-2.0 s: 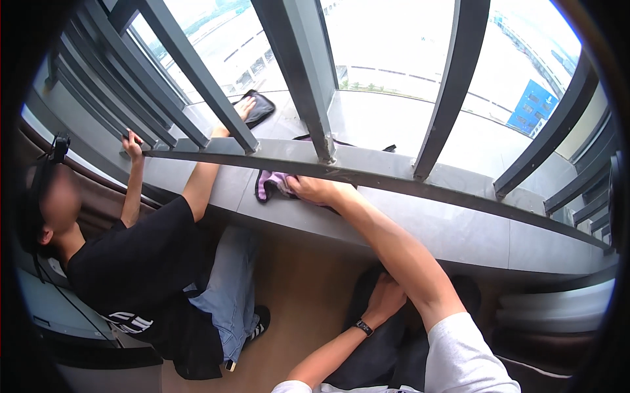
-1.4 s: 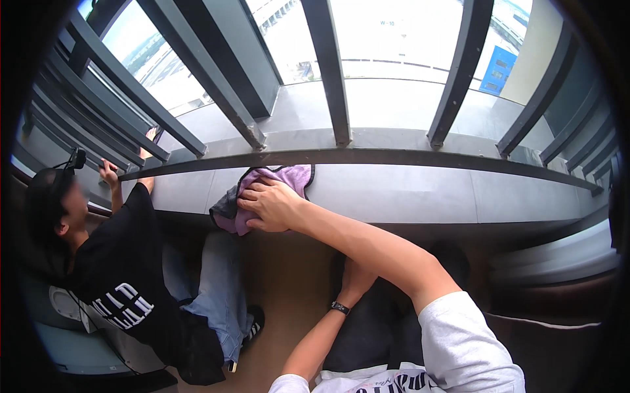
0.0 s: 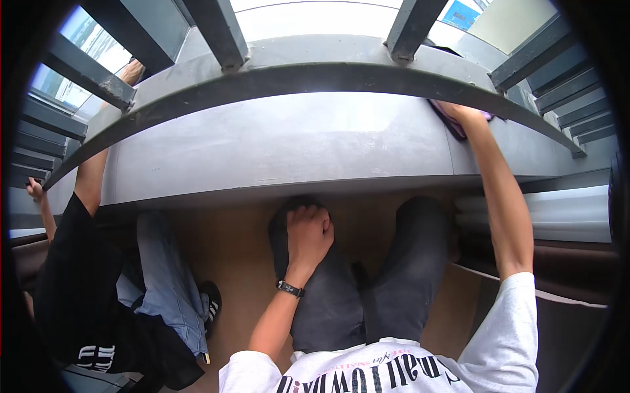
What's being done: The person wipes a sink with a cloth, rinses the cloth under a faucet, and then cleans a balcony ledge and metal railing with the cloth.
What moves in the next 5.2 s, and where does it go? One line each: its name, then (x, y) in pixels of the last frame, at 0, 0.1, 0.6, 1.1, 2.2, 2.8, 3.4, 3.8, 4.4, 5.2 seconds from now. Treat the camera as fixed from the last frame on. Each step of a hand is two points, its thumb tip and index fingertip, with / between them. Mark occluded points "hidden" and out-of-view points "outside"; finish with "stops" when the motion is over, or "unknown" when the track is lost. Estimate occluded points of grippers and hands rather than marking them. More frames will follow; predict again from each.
purple and dark gray cloth: (453, 116) (389, 111) (285, 129) (358, 165) (408, 137) (497, 133) (522, 175) (494, 90) (538, 110) (544, 131)
left hand: (328, 220)/(324, 226) (330, 220)/(326, 225) (327, 219)/(323, 223) (327, 221)/(324, 225) (323, 223)/(320, 228) (335, 221)/(332, 232) (336, 236)/(342, 235) (337, 236)/(338, 232) (344, 235)/(345, 231) (369, 236)/(370, 232)
right hand: (427, 83)/(432, 73) (359, 83)/(367, 69) (250, 177)/(244, 136) (372, 160)/(364, 160) (413, 164)/(410, 122) (510, 121)/(509, 117) (543, 168)/(538, 164) (505, 84)/(504, 91) (555, 97)/(543, 110) (545, 148)/(546, 159)

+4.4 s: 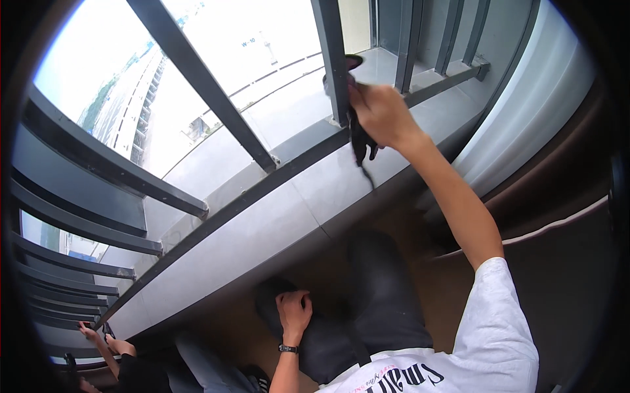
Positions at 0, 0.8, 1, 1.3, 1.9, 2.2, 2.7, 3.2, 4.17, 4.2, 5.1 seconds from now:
purple and dark gray cloth: (354, 113) (371, 124) (439, 150) (349, 128) (454, 85) (411, 81) (427, 118) (443, 79) (470, 107) (475, 104) (447, 87)
left hand: (304, 296)/(304, 293) (322, 289)/(322, 285) (324, 286)/(324, 283) (324, 286)/(325, 283) (322, 286)/(322, 283) stops
right hand: (356, 85)/(366, 102) (381, 139)/(398, 141) (458, 125)/(450, 142) (350, 105)/(353, 96) (472, 63)/(465, 90) (416, 73)/(415, 90) (458, 87)/(449, 111) (444, 57)/(439, 69) (497, 83)/(480, 89) (503, 85)/(486, 88) (469, 67)/(451, 72)

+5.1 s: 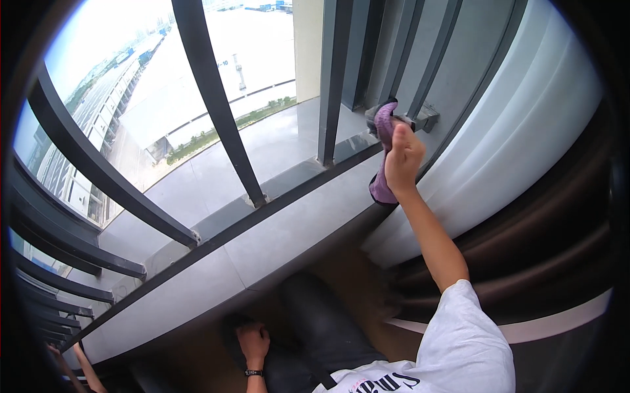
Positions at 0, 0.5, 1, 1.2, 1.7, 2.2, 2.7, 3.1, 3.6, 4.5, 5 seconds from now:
purple and dark gray cloth: (384, 147) (380, 146) (328, 139) (308, 167) (312, 177) (212, 240) (250, 244) (237, 327) (240, 332) (222, 302) (155, 270)
left hand: (262, 329)/(262, 326) (271, 324)/(271, 321) (273, 321)/(273, 319) (275, 324)/(275, 322) (271, 324)/(272, 323) (271, 326)/(271, 324) (269, 329)/(272, 326) (251, 331)/(207, 310) (239, 327)/(232, 317) (209, 360)/(192, 338) (259, 347)/(259, 345)
right hand: (411, 125)/(392, 129) (400, 121)/(391, 118) (327, 111)/(324, 100) (311, 129)/(314, 125) (335, 130)/(313, 149) (207, 221)/(209, 214) (256, 211)/(278, 233) (227, 296)/(254, 305) (267, 294)/(256, 295) (216, 324)/(206, 290) (164, 269)/(156, 258)

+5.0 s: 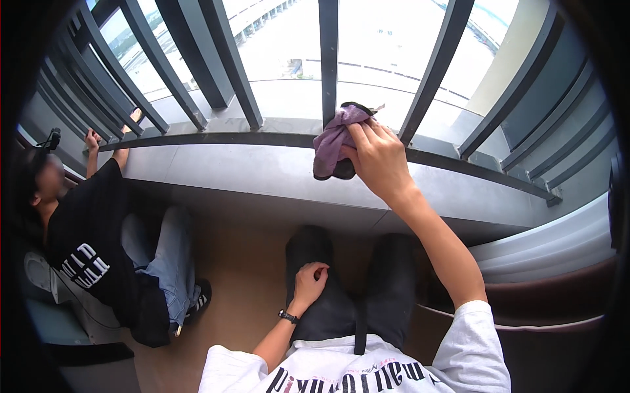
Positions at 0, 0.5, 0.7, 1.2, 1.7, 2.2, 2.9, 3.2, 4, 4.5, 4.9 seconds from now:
purple and dark gray cloth: (340, 140) (369, 152) (373, 157) (337, 143) (348, 155) (265, 136) (298, 154) (302, 176) (269, 141) (278, 131) (301, 155)
right hand: (347, 146)/(354, 133) (383, 159)/(378, 150) (390, 166)/(386, 149) (356, 150)/(350, 135) (363, 161)/(364, 144) (269, 143)/(278, 114) (314, 175)/(301, 156) (316, 186)/(309, 163) (285, 147)/(276, 137) (297, 133)/(300, 124) (319, 168)/(317, 149)

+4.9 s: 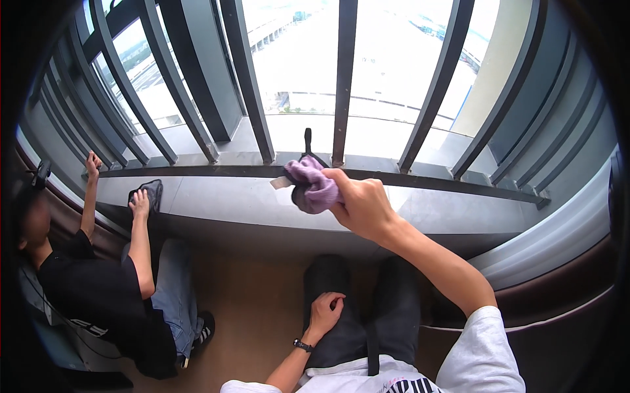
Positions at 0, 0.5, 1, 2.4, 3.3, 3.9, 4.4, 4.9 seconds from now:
purple and dark gray cloth: (312, 184) (346, 164) (455, 186) (482, 187) (413, 165) (431, 212) (302, 213) (489, 212)
left hand: (342, 299)/(343, 295) (340, 299)/(341, 296) (330, 296)/(331, 294) (326, 295)/(328, 293) (330, 294)/(332, 292) (330, 295)/(332, 293) (328, 296)/(331, 293) (315, 251)/(310, 227)
right hand: (329, 195)/(327, 177) (354, 177)/(358, 154) (448, 200)/(462, 186) (487, 202)/(493, 189) (415, 181)/(420, 160) (436, 225)/(440, 208) (308, 231)/(309, 210) (484, 221)/(494, 214)

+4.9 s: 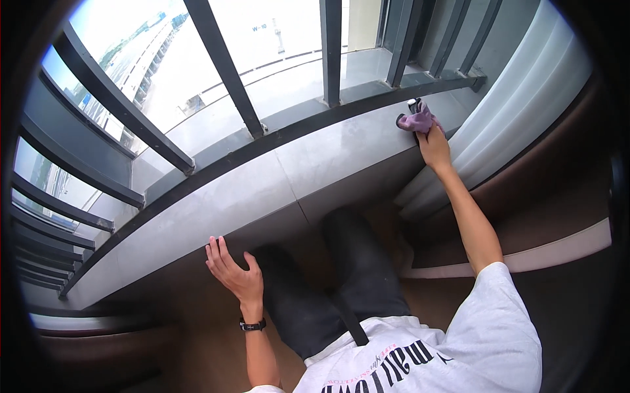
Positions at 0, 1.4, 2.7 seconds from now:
purple and dark gray cloth: (416, 118) (350, 157) (255, 195)
left hand: (244, 253)/(221, 236) (271, 279)/(264, 267) (295, 275)/(294, 269)
right hand: (415, 130)/(423, 117) (352, 168)/(347, 136) (271, 205)/(255, 180)

